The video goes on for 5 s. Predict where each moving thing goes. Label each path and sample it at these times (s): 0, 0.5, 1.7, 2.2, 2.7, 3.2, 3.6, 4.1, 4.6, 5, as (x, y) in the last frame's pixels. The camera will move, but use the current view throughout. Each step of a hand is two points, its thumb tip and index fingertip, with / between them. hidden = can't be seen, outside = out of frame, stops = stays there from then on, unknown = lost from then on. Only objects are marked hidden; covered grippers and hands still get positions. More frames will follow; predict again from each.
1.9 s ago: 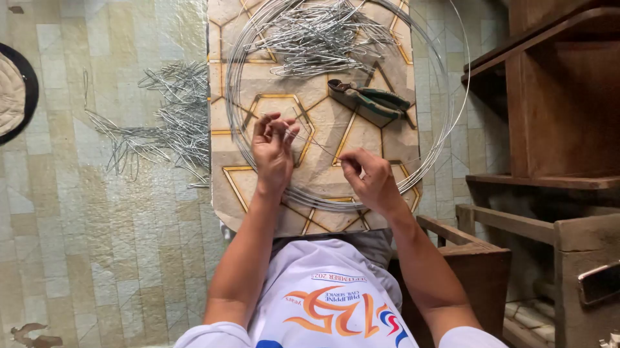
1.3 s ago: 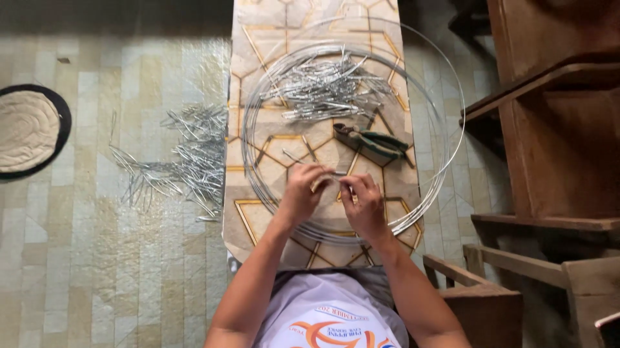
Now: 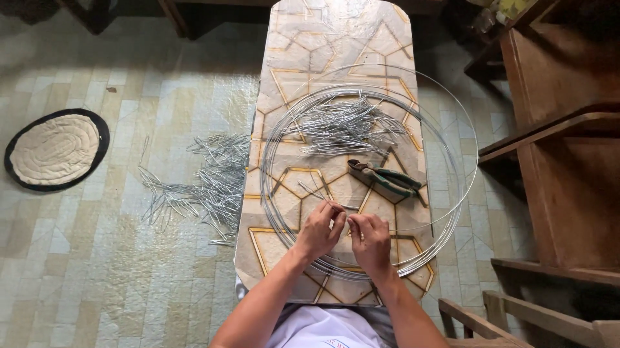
short straight wire piece: hidden hidden hidden (366, 209) (376, 196) (379, 204) (376, 211) (384, 215) (383, 215) (377, 215)
left hand: (344, 213)/(344, 214) (346, 214)/(346, 213) (341, 222)/(342, 218) (342, 214)/(344, 213) (341, 219)/(340, 219) (341, 217)/(341, 218) (342, 217)/(341, 218) (319, 199)/(325, 211) (309, 225)/(306, 223) (315, 235)/(310, 234)
right hand: (348, 219)/(349, 218) (349, 219)/(350, 218) (346, 223)/(348, 223) (344, 222)/(349, 212) (345, 216)/(341, 209) (344, 215)/(340, 208) (345, 216)/(341, 209) stops

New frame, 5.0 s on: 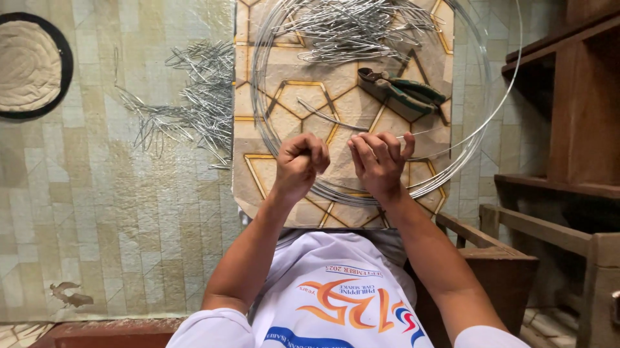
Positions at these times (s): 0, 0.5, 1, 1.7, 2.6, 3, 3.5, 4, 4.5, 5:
short straight wire piece: (392, 138) (391, 137) (388, 138) hidden hidden hidden hidden (327, 131) stops
left hand: (320, 163)/(315, 163) (346, 143)/(350, 132) (350, 144)/(351, 142) (350, 146)/(349, 145) (349, 144)/(347, 143) (349, 142)/(348, 141) (346, 141)/(346, 142) (336, 130)/(340, 131) (325, 122)/(328, 122) (326, 123)/(330, 123)
right hand: (351, 144)/(352, 136) (353, 142)/(353, 136) (350, 144)/(352, 137) (350, 145)/(350, 142) (350, 146)/(347, 140) (350, 144)/(347, 139) (352, 146)/(348, 142) (352, 152)/(360, 133) (371, 162)/(368, 151) (373, 151)/(376, 161)

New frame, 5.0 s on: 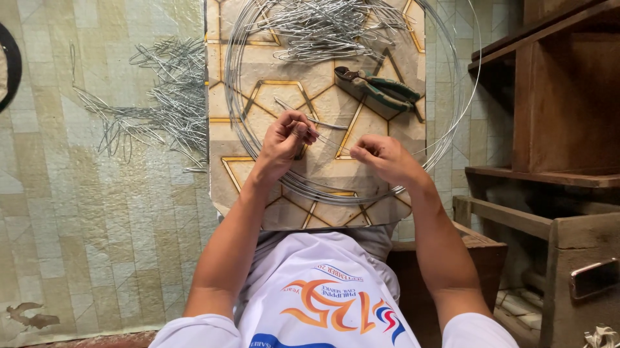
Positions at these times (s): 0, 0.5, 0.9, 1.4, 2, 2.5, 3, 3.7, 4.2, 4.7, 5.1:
left hand: (304, 123)/(308, 123) (308, 127)/(309, 127) (314, 129)/(312, 126) (317, 134)/(314, 132) (324, 144)/(323, 139) (327, 146)/(328, 143) (326, 148)/(326, 146) (323, 138)/(326, 139) (325, 139)/(327, 141) (318, 133)/(319, 136) (317, 131)/(318, 133)
right hand: (352, 149)/(355, 159) (351, 151)/(360, 160) (353, 154)/(358, 155) (356, 155)/(363, 156) (327, 150)/(327, 160) (327, 150)/(327, 154) (323, 154)/(328, 155) (348, 163)/(344, 158) (350, 160)/(357, 158) (355, 145)/(355, 137) (352, 153)/(351, 133)

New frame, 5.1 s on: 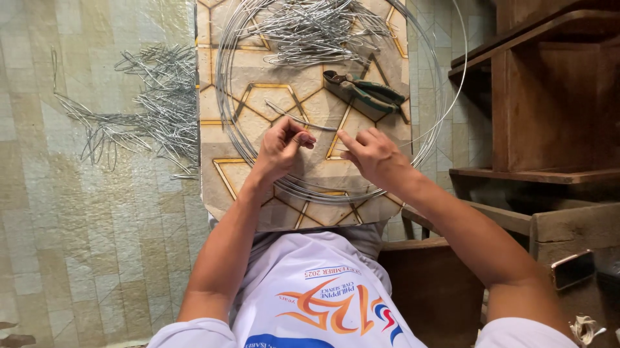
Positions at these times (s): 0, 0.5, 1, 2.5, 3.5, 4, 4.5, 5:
left hand: (307, 132)/(308, 134) (307, 132)/(307, 134) (308, 133)/(309, 134) (272, 116)/(287, 138) (269, 114)/(276, 142) (264, 112)/(271, 140) (268, 110)/(273, 135) (270, 114)/(276, 141)
right hand: (341, 153)/(340, 134) (343, 146)/(345, 145) (343, 145)/(344, 144) (327, 166)/(330, 171) (323, 167)/(324, 171) (316, 165)/(318, 169) (321, 164)/(318, 149) (317, 157)/(321, 155)

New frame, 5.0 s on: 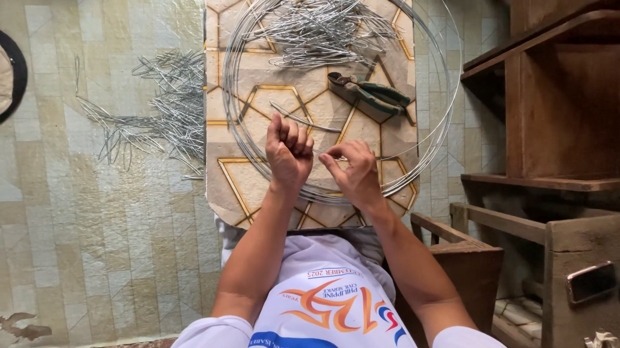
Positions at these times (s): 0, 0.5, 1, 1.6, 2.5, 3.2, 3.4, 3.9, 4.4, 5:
short straight wire piece: hidden hidden hidden (307, 137) (312, 140) (307, 138) (307, 138) (301, 135) (300, 136) (296, 126)
left hand: (274, 113)/(280, 140) (280, 121)/(288, 145) (275, 126)/(288, 150) (291, 126)/(303, 125) (316, 139)/(314, 134) (306, 133)/(305, 131) (309, 135)/(308, 133) (303, 132)/(304, 131) (301, 131)/(303, 131) (302, 128)/(298, 113)
right hand: (320, 157)/(325, 155) (327, 152)/(335, 156) (324, 151)/(334, 156) (339, 152)/(333, 150) (325, 143)/(330, 146) (327, 144)/(337, 141) (323, 145)/(340, 146) (326, 143)/(338, 142) (326, 146)/(334, 148) (339, 148)/(342, 144)

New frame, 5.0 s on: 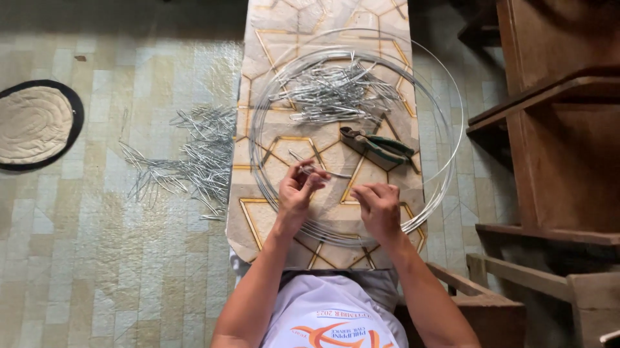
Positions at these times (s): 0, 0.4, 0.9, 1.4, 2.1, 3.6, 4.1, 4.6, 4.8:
green-handled wire cutters: (378, 145) (378, 145) (378, 145) (378, 145) (377, 185) (374, 226) (375, 224) (385, 245) (381, 257)
large coil of silver wire: (351, 148) (351, 145) (348, 143) (345, 141) stops
short straight wire piece: (312, 172) hidden hidden hidden hidden (320, 184) (319, 185) (320, 204) (319, 220)
left hand: (317, 174)/(314, 161) (349, 195)/(347, 192) (343, 198)/(339, 199) (344, 196)/(339, 197) (342, 198)/(340, 193) (342, 190)/(340, 190) (343, 189)/(342, 191) (349, 212)/(348, 211) (347, 226)/(343, 227)
right hand: (350, 193)/(353, 189) (348, 196)/(350, 191) (351, 199)/(350, 199) (349, 204)/(354, 187) (381, 199)/(380, 213) (379, 239)/(379, 227) (376, 234)/(368, 229) (369, 273)/(381, 261) (365, 280)/(379, 279)

